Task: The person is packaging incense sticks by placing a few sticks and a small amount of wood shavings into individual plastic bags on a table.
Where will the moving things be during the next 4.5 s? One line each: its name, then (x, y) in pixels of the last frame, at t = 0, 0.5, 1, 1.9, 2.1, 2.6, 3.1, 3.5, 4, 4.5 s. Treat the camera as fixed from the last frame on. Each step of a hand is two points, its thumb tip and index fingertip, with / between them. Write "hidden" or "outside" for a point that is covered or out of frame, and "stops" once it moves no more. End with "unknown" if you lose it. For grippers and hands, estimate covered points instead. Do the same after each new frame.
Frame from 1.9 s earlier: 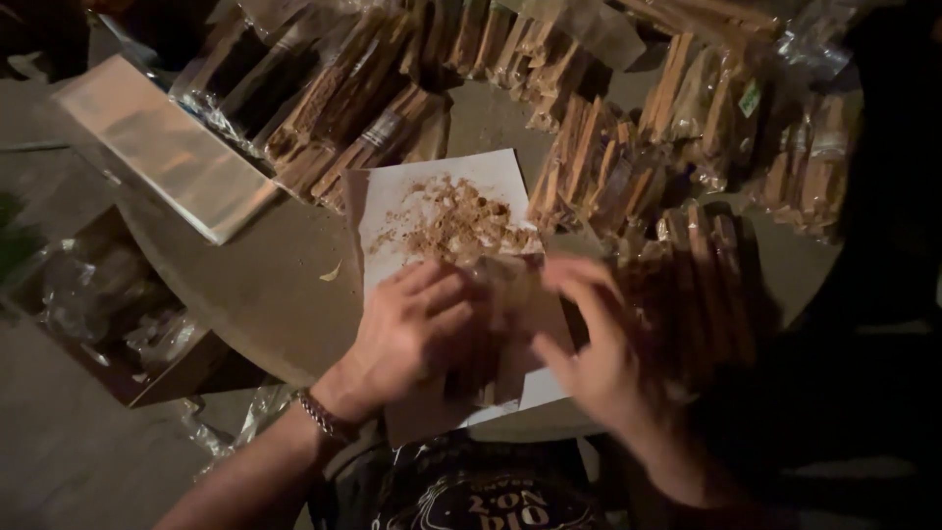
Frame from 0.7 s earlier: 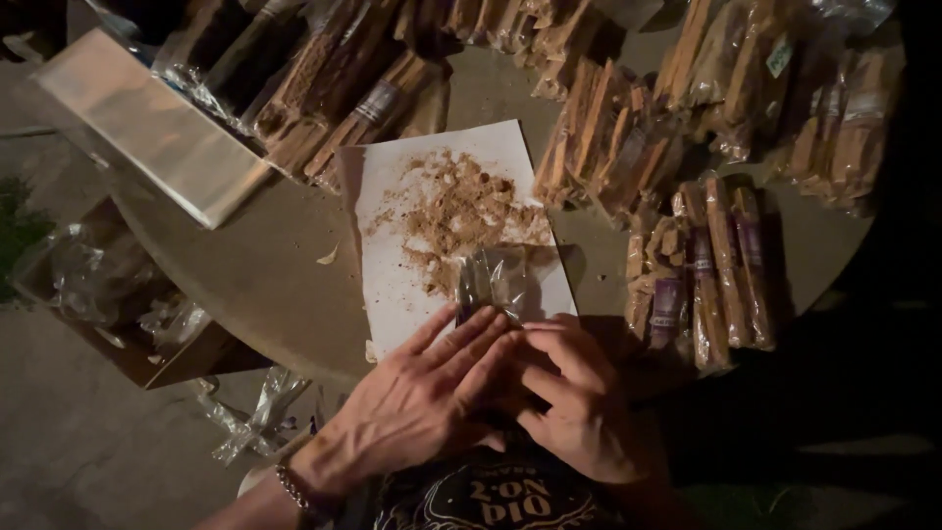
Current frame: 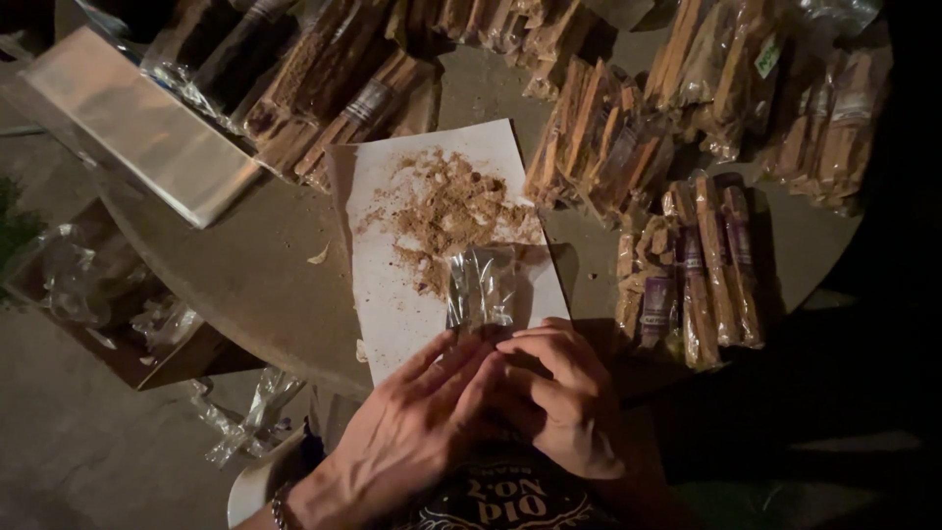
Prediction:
clear plastic bag of incense sticks with purple label: (480, 321) (474, 333) (474, 351) (475, 345) (480, 343) (480, 331) (491, 336) (533, 348) (470, 267) (462, 262)
left hand: (476, 404)/(501, 351) (477, 413)/(495, 379) (469, 430)/(490, 404) (446, 401)/(446, 373) (461, 408)/(467, 379) (460, 399)/(465, 372) (425, 395)/(440, 328) (462, 268)/(473, 274) (537, 137)/(501, 180) (410, 206)/(414, 137)
right hand: (487, 382)/(499, 363) (541, 290)/(482, 278) (518, 328)/(496, 305) (551, 324)/(549, 321) (552, 309)/(538, 300) (587, 279)/(521, 257) (532, 313)/(516, 273) (507, 256)/(480, 254) (527, 224)/(498, 215) (523, 206)/(503, 210)

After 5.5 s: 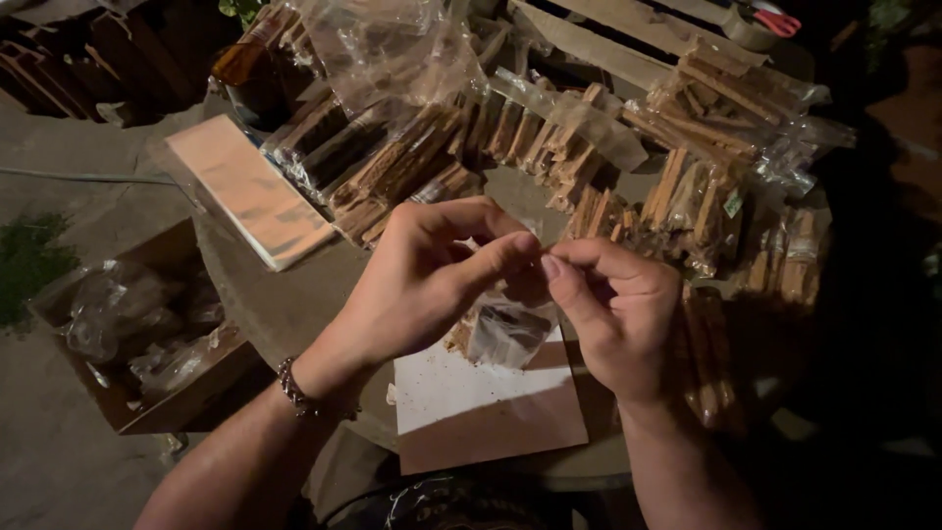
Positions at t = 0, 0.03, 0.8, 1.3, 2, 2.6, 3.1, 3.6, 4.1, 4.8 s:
clear plastic bag of incense sticks with purple label: (511, 314) (512, 314) (510, 315) (518, 337) (492, 360) (485, 344) (480, 345) (488, 341) stops
left hand: (522, 239)/(533, 259) (511, 230)/(527, 253) (513, 219)/(509, 247) (430, 162)/(453, 191) (432, 209)/(453, 228) (401, 249)/(426, 261) (442, 328)/(456, 348) (417, 281)/(435, 293) (494, 239)/(500, 256) (509, 271)/(513, 287)
right hand: (549, 263)/(538, 268) (549, 264)/(538, 267) (556, 265)/(549, 262) (563, 295)/(555, 304) (545, 341)/(537, 341) (546, 294)/(551, 295) (563, 294)/(570, 279) (575, 350)/(543, 289) (532, 312)/(549, 311) (567, 340)/(556, 285)

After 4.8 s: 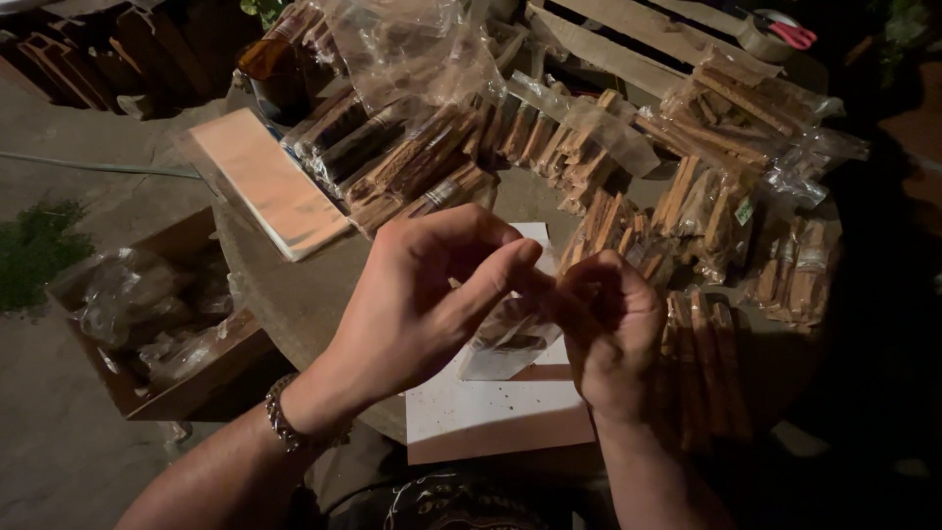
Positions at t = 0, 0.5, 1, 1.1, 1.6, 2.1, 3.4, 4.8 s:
clear plastic bag of incense sticks with purple label: (514, 327) (512, 334) (498, 335) (487, 344) (500, 360) (499, 368) (477, 367) (472, 354)
left hand: (533, 258)/(535, 275) (545, 309)/(523, 238) (534, 266)/(482, 226) (530, 241)/(476, 198) (501, 287)/(482, 221) (501, 305)/(500, 308) (480, 388)/(481, 371) (452, 399)/(457, 365)
right hand: (583, 331)/(573, 279) (554, 294)/(563, 300) (479, 350)/(480, 327) (479, 344)/(472, 329) (520, 344)/(502, 312) (528, 295)/(514, 299) (473, 434)/(480, 423) (476, 435)/(476, 409)

